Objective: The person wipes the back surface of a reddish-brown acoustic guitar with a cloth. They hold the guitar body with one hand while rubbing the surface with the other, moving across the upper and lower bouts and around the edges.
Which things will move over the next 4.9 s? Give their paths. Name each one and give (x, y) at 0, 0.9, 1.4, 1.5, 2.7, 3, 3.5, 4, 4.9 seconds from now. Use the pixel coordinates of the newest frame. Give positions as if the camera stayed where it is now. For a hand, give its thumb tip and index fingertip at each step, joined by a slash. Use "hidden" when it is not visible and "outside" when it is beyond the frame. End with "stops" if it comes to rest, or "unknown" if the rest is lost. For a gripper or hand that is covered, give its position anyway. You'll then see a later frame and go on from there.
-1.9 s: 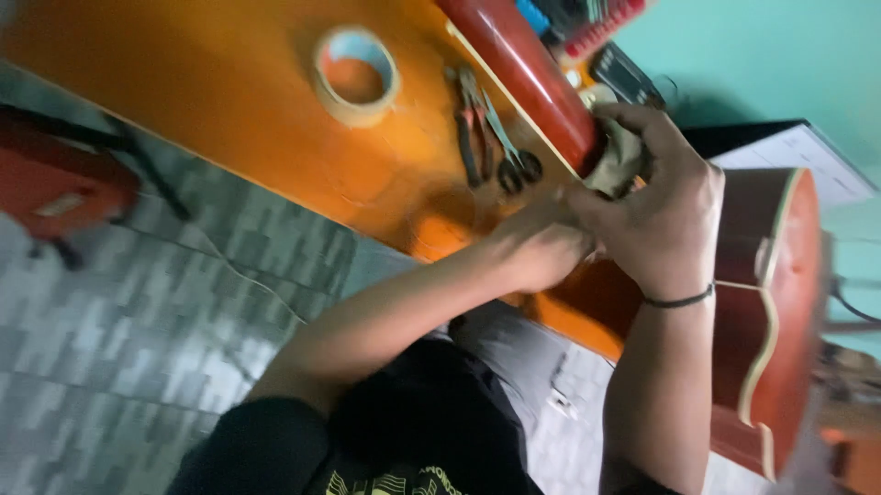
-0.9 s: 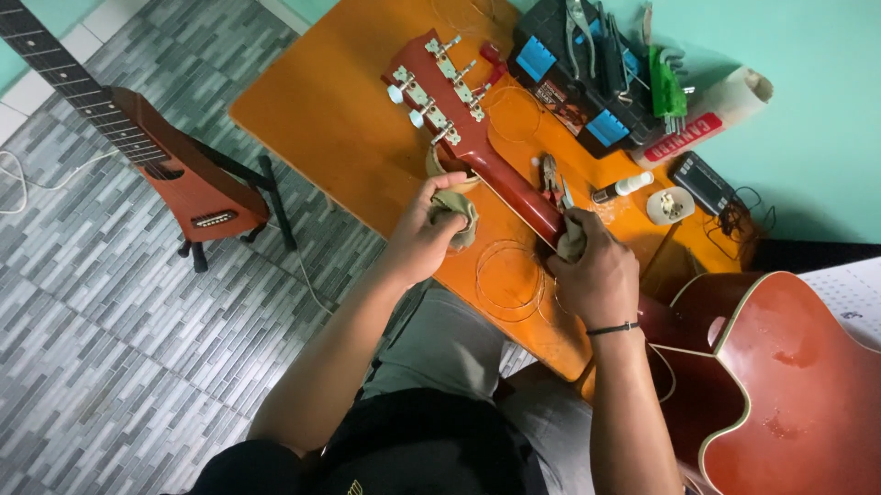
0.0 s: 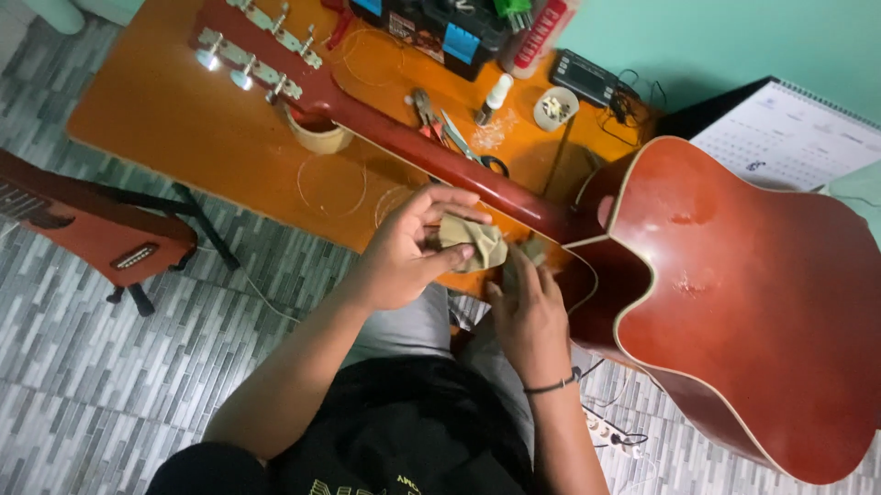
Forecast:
crumpled khaki rag: (524, 257) (520, 303) stops
square khaki cloth: (472, 242) (570, 412) (588, 443) (592, 455) (703, 330) (729, 286) (737, 326) (760, 273) (649, 238)
left hand: (474, 253)/(475, 206) (591, 417)/(563, 410) (588, 435)/(579, 426) (590, 421)/(577, 420) (584, 267)/(621, 171) (603, 253)/(619, 176) (607, 253)/(612, 184) (610, 258)/(616, 192) (573, 254)/(603, 184)
right hand: (490, 289)/(513, 247) (568, 401)/(584, 401) (615, 405)/(605, 400) (597, 412)/(595, 404) (681, 340)/(674, 295) (665, 315)/(692, 255) (660, 347)/(691, 288) (698, 272)/(745, 228) (569, 269)/(596, 204)

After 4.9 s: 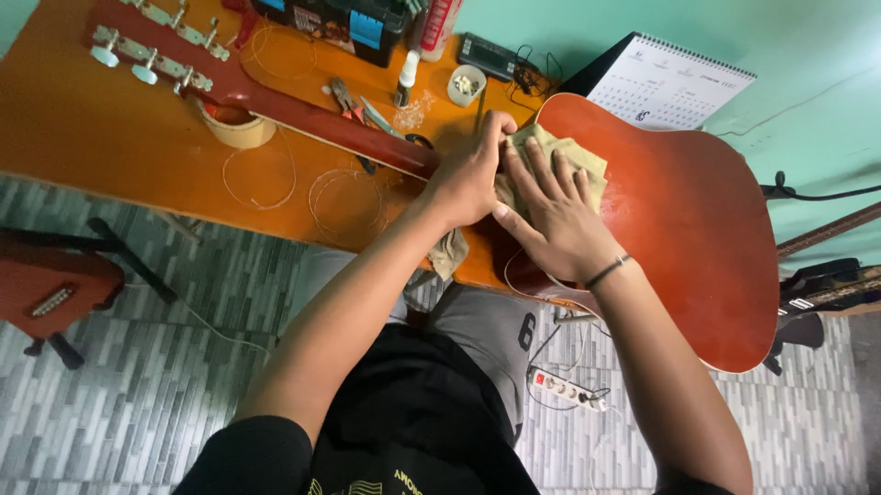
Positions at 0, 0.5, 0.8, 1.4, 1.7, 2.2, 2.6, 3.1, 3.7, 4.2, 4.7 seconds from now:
square khaki cloth: (553, 170) (554, 168) (625, 135) (599, 133) (672, 230) (657, 262) (598, 262) (606, 266) (709, 278) (726, 311) (736, 311)
left hand: (499, 207)/(510, 135) (502, 187)/(513, 130) (527, 197)/(515, 132) (529, 202)/(509, 139) (529, 202)/(519, 129) (529, 203)/(522, 127) (528, 198)/(525, 124) (525, 199)/(520, 127) (523, 199)/(524, 136) (532, 199)/(531, 130) (577, 302)/(567, 230)
right hand: (492, 209)/(507, 152) (490, 204)/(516, 153) (591, 128)/(598, 101) (554, 136)/(561, 95) (652, 249)/(645, 212) (632, 288)/(617, 244) (541, 317)/(549, 241) (557, 301)/(564, 241) (672, 260)/(708, 240) (683, 304)/(719, 277) (685, 303)/(700, 278)

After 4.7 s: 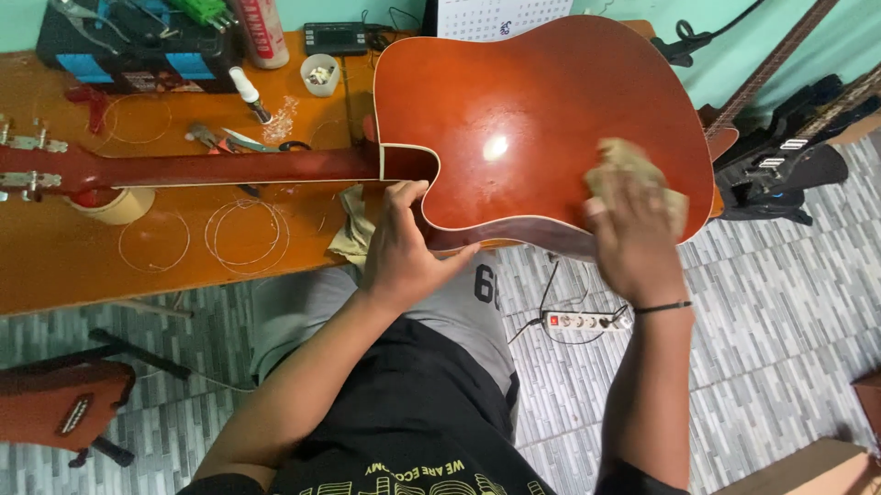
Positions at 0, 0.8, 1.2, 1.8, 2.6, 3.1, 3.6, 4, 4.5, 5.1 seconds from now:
square khaki cloth: (635, 188) (482, 207) (508, 202) (658, 207) (514, 160) (506, 82) (431, 94) (393, 99) (461, 80) (578, 34)
left hand: (478, 242)/(426, 179) (464, 252)/(413, 192) (475, 283)/(457, 243) (475, 285)/(466, 239) (459, 257)/(461, 221) (444, 235)/(443, 214) (436, 234)/(439, 216) (433, 234)/(438, 216) (419, 231)/(432, 224) (430, 235)/(434, 230)
right hand: (578, 202)/(597, 170) (451, 252)/(450, 200) (465, 250)/(465, 196) (636, 223)/(665, 183) (485, 232)/(467, 177) (475, 146)/(464, 96) (412, 167)/(394, 121) (378, 166)/(358, 117) (448, 124)/(443, 90) (551, 41)/(559, 26)

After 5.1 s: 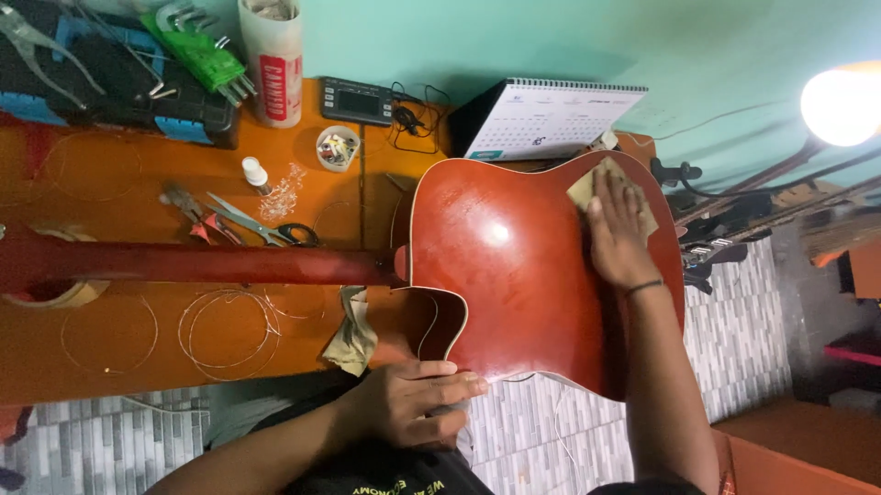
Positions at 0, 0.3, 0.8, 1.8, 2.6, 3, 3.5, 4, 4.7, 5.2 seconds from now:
square khaki cloth: (611, 201) (476, 244) (536, 197) (476, 226) (541, 267) (514, 295) (467, 201) (508, 230) (585, 333) (648, 371)
left hand: (460, 437)/(459, 418) (459, 442)/(455, 419) (454, 443)/(451, 421) (482, 426)/(469, 413) (462, 423)/(454, 413) (460, 436)/(456, 421) (457, 432)/(459, 423) (463, 420)/(460, 421) (466, 392)/(450, 387) (513, 378)/(576, 326)
right hand: (588, 207)/(592, 174) (451, 289)/(434, 235) (512, 226)/(515, 169) (445, 280)/(441, 234) (516, 317)/(521, 258) (492, 344)/(485, 288) (443, 253)/(431, 186) (457, 291)/(467, 224) (547, 376)/(560, 321) (608, 379)/(641, 348)

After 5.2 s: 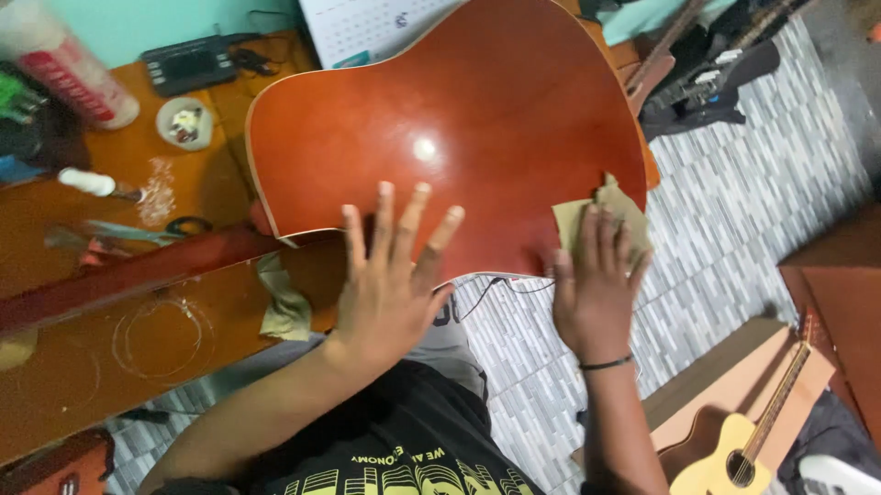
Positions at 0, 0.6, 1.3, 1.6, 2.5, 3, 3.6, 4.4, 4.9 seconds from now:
square khaki cloth: (602, 228) (537, 233) (590, 120) (513, 138) (401, 99) (425, 75) (587, 49) (484, 9) (588, 69)
left hand: (443, 287)/(460, 208) (456, 287)/(455, 215) (460, 287)/(450, 207) (457, 290)/(446, 206) (453, 283)/(437, 199) (439, 273)/(441, 200) (453, 278)/(447, 202) (457, 285)/(448, 202) (458, 282)/(461, 209)
right hand: (559, 253)/(590, 206) (481, 326)/(493, 238) (536, 168)/(553, 109) (490, 182)/(484, 122) (380, 184)/(354, 123) (406, 120)/(380, 79) (567, 71)/(579, 32) (447, 31)/(433, 7) (573, 102)/(579, 60)

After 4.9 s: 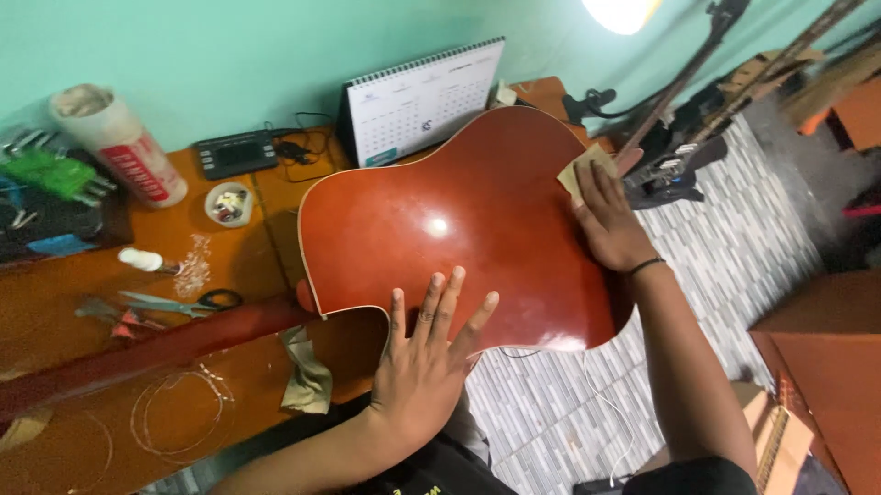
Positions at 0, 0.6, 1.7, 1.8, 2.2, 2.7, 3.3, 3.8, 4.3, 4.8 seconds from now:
square khaki cloth: (588, 175) (590, 257) (585, 297) (589, 302) (590, 301) (571, 292) (551, 245) (567, 251) (592, 278) (600, 258)
left hand: (482, 358)/(494, 295) (480, 351)/(493, 294) (539, 382)/(560, 322) (551, 383)/(556, 320) (566, 388)/(581, 332) (505, 395)/(512, 333) (439, 381)/(408, 355) (437, 376)/(400, 377) (434, 380)/(396, 377) (434, 377)/(394, 382)
right hand: (577, 201)/(579, 166) (526, 309)/(551, 245) (579, 329)/(582, 284) (591, 336)/(593, 292) (622, 324)/(619, 304) (550, 336)/(542, 293) (536, 258)/(537, 212) (554, 258)/(558, 219) (579, 281)/(587, 243) (582, 269)/(591, 230)

